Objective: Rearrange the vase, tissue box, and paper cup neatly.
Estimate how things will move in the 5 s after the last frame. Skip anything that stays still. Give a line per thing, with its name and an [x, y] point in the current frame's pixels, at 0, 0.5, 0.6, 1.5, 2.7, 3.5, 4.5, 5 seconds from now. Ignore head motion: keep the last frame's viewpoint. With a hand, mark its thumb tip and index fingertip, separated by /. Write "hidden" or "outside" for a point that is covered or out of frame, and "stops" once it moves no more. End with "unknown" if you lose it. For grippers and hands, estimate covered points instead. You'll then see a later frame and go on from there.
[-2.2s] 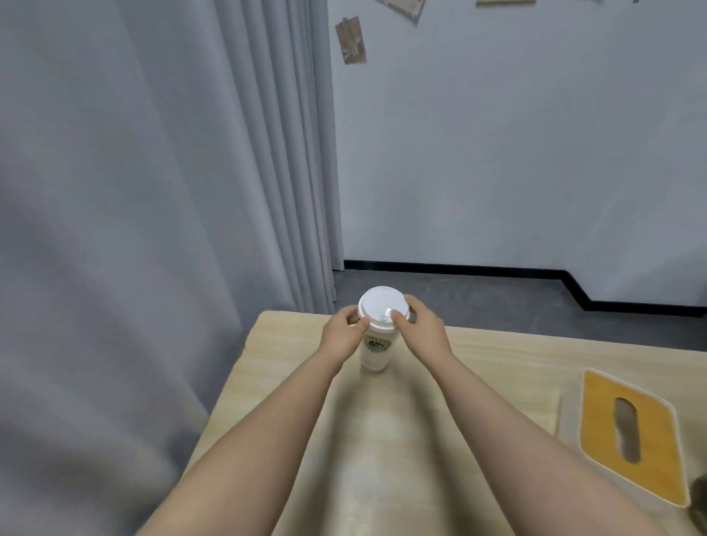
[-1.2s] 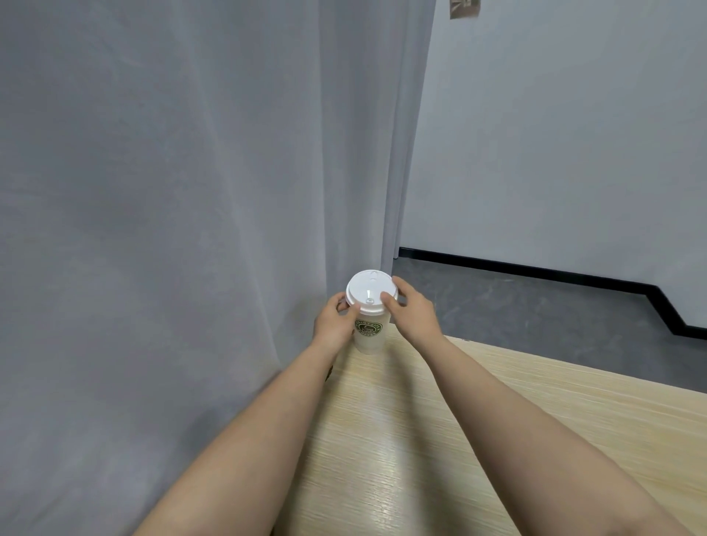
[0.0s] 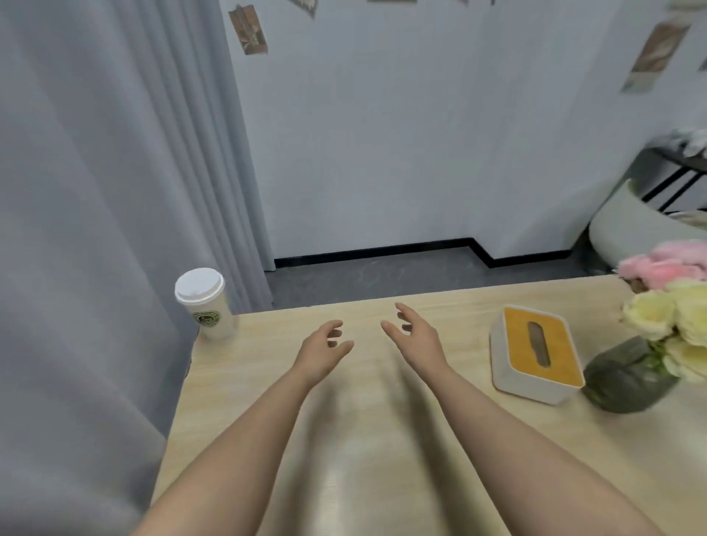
glass vase with flowers: [661, 343] [661, 343] [661, 343] [656, 341] [624, 270] [349, 268] [266, 272] [261, 275]
left hand: [353, 342]/[343, 324] [541, 397]/[521, 372] [568, 409]/[546, 382] [664, 425]/[624, 377] [621, 356]/[577, 310] [364, 343]/[328, 313] [280, 329]/[257, 307] [276, 336]/[256, 311]
right hand: [383, 320]/[395, 302] [578, 390]/[582, 368] [606, 403]/[608, 382] [663, 400]/[676, 365] [624, 329]/[630, 293] [355, 320]/[368, 286] [271, 314]/[291, 286] [267, 321]/[283, 291]

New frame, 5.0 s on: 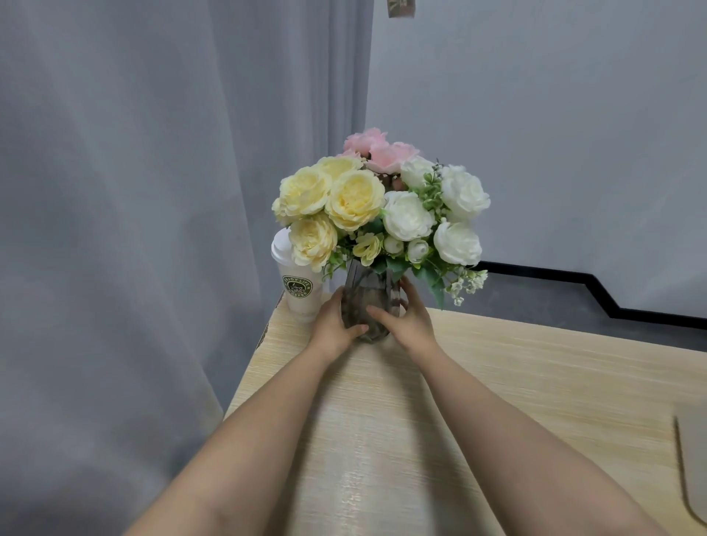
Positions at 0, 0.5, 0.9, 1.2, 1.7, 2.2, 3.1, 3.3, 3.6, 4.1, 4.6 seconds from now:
white tissue box with orange lid: [694, 459] [694, 459] [694, 459] [694, 459] outside [658, 433] [339, 391] [321, 393] [322, 389] [331, 386] [319, 396]
left hand: [369, 329]/[351, 292] [398, 356]/[369, 321] [612, 399]/[559, 354] outside/[704, 408] outside outside [302, 446]/[291, 409] [276, 442]/[267, 405] [278, 430]/[264, 389] [296, 406]/[298, 366] [280, 417]/[290, 386]
right hand: [366, 308]/[392, 276] [462, 344]/[482, 311] [695, 401]/[688, 357] outside outside outside [376, 435]/[382, 387] [347, 433]/[356, 389] [341, 424]/[352, 381] [341, 424]/[366, 368] [343, 402]/[360, 364]

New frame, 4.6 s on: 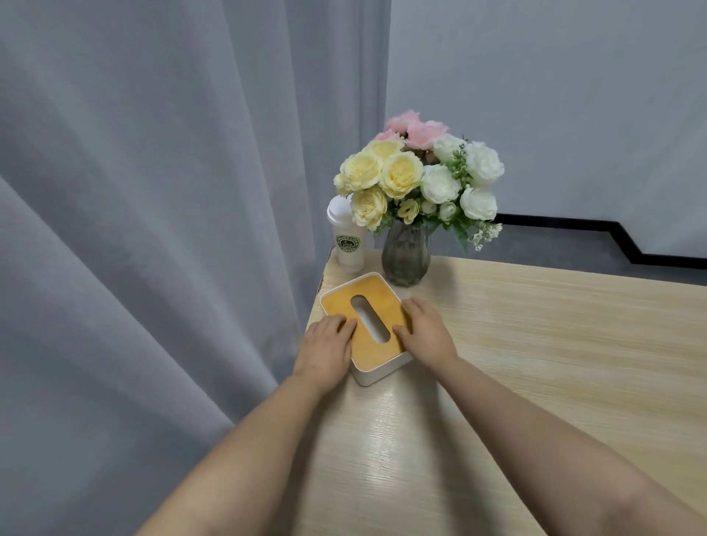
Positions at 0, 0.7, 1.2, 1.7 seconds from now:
white tissue box with orange lid: [369, 326] [374, 315] stops
right hand: [393, 323]/[403, 298] [400, 344]/[396, 313] [395, 334]/[405, 304] [399, 330]/[406, 303]

